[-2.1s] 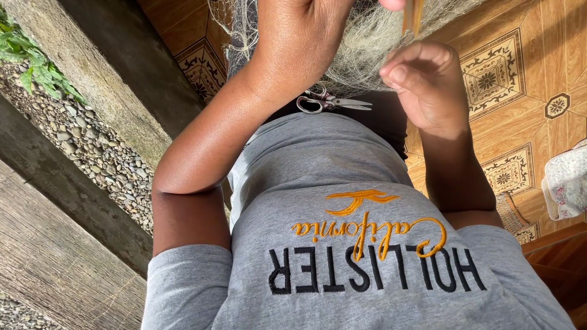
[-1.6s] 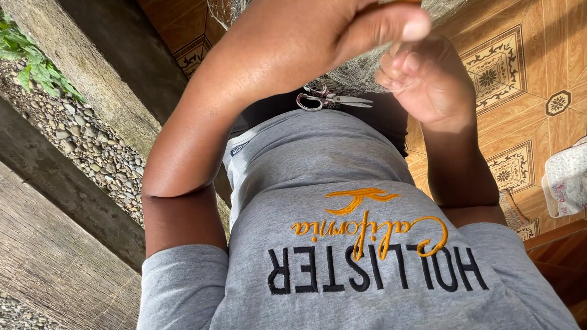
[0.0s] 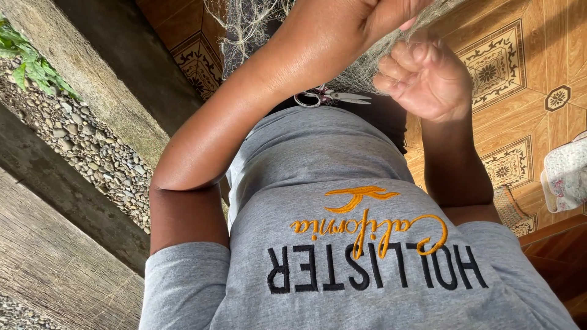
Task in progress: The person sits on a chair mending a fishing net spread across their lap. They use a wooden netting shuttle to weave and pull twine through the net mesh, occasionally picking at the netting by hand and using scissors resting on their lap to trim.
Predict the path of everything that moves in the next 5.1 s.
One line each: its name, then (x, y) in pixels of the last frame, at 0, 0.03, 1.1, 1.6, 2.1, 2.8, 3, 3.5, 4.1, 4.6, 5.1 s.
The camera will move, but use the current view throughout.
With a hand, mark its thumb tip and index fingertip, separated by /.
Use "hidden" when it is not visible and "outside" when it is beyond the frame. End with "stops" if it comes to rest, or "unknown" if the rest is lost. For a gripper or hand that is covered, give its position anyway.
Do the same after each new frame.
wooden netting shuttle: hidden hidden (358, 8) hidden hidden (326, 93) (325, 94) (287, 82) (334, 90) (338, 92) (344, 89)
pale fishing net: (365, 64) (367, 64) (375, 58) (373, 44) (370, 39) (359, 29) (361, 28) (362, 28) (356, 25) (360, 26) (363, 28)
right hand: (427, 58)/(427, 57) (428, 59)/(427, 56) (433, 55)/(436, 59) (428, 69)/(428, 66) (409, 73)/(409, 70) (401, 61)/(405, 58) (401, 65)/(405, 61) (401, 70)/(405, 68) (395, 80)/(395, 79) (384, 95)/(388, 92) (377, 106)/(381, 105)

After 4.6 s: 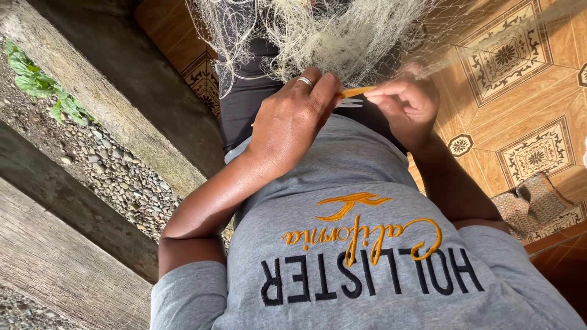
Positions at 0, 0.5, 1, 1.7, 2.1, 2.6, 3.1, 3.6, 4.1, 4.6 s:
wooden netting shuttle: (319, 102) (323, 99) (354, 101) (412, 161) (384, 153) (357, 78) (335, 53) (315, 30) (304, 29) (316, 44)
pale fishing net: (338, 35) (340, 36) (338, 33) (334, 39) (329, 44) (355, 26) (346, 55) (242, 45) (238, 50) (368, 32)
left hand: (336, 95)/(328, 88) (345, 99)/(339, 90) (363, 105)/(369, 87) (425, 199)/(418, 210) (398, 171)/(396, 169) (361, 82)/(378, 71) (337, 29)/(337, 17) (368, 58)/(373, 40) (364, 62)/(372, 44) (361, 72)/(363, 53)
right hand: (370, 97)/(375, 94) (365, 109)/(369, 107) (366, 114)/(377, 92) (371, 90)/(370, 90) (391, 83)/(395, 83) (397, 76)/(392, 82) (413, 59)/(412, 60) (410, 57)/(409, 60) (411, 58)/(407, 61) (401, 67)/(401, 72)

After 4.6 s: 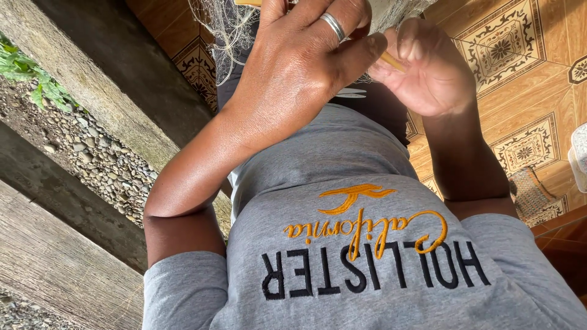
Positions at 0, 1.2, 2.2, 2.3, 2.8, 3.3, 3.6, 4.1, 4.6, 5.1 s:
wooden netting shuttle: (326, 25) (325, 78) (371, 98) (362, 80) (328, 38) (316, 37) (323, 42) (325, 48) (317, 34) (323, 45)
pale fishing net: (381, 15) (334, 9) (334, 27) (330, 20) (394, 13) (385, 11) (387, 12) (354, 9) (388, 14) (379, 13)
left hand: (372, 57)/(376, 37) (385, 96)/(359, 17) (378, 73)/(400, 59) (404, 80)/(410, 29) (383, 60)/(406, 24) (373, 55)/(387, 30) (372, 47)/(388, 20) (371, 48)/(387, 18) (368, 43)/(378, 25) (362, 55)/(370, 46)
right hand: (414, 54)/(413, 59) (419, 54)/(421, 60) (397, 71)/(394, 68) (404, 66)/(401, 69) (403, 60)/(401, 62) (423, 51)/(419, 53) (427, 47)/(426, 46) (424, 46)/(423, 39) (406, 56)/(406, 55) (392, 61)/(388, 60)

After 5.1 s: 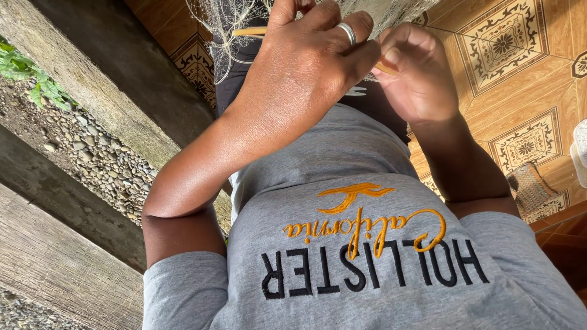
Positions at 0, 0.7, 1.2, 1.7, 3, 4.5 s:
wooden netting shuttle: (319, 44) (425, 115) (332, 118) (333, 130) (309, 102) (275, 81)
pale fishing net: (376, 11) (338, 30) (335, 26) (333, 28) (329, 24) (344, 27)
left hand: (359, 54)/(367, 45) (420, 149)/(430, 172) (372, 123)/(376, 84) (350, 122)/(362, 104) (339, 91)/(349, 63) (284, 63)/(293, 36)
right hand: (389, 59)/(385, 58) (373, 55)/(378, 57) (372, 59)/(380, 56) (375, 61)/(378, 60) (367, 70)/(370, 66) (396, 72)/(398, 72)

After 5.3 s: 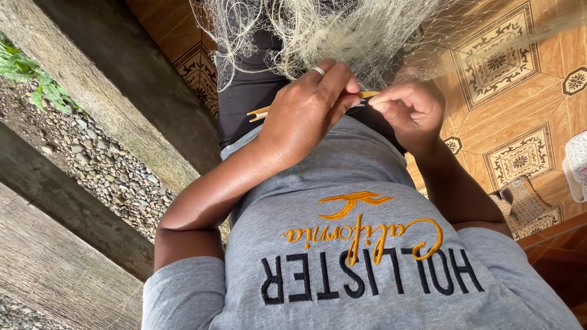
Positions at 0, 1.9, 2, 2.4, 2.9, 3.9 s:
wooden netting shuttle: (316, 103) (407, 132) (424, 164) (419, 176) (362, 102) (301, 55)
pale fishing net: (341, 32) (341, 33) (341, 33) (341, 36) (338, 28) (356, 27)
left hand: (356, 96)/(346, 88) (430, 162)/(435, 171) (439, 210)/(447, 219) (431, 224)/(425, 243) (382, 120)/(394, 110) (350, 78)/(365, 72)
right hand: (375, 103)/(378, 101) (404, 105)/(398, 108) (374, 104)/(370, 103) (389, 96)/(388, 96) (398, 88)/(397, 91) (392, 82)/(390, 81)

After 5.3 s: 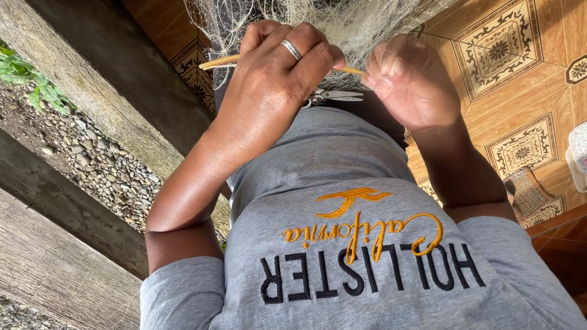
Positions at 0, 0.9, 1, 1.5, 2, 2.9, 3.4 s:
wooden netting shuttle: (284, 61) (318, 89) (318, 93) (298, 90) (291, 99) (395, 137) (293, 131)
pale fishing net: (349, 26) (344, 25) (344, 25) (338, 30) stops
left hand: (331, 69)/(337, 58) (344, 115)/(345, 107) (339, 118)/(340, 111) (337, 123)/(339, 116) (327, 135)/(331, 130) (398, 201)/(406, 199) (345, 127)/(333, 126)
right hand: (395, 72)/(397, 74) (388, 68)/(390, 68) (386, 69)/(387, 65) (387, 73)/(388, 72) (386, 77)/(390, 75) (384, 66)/(389, 64) (390, 53)/(395, 52)

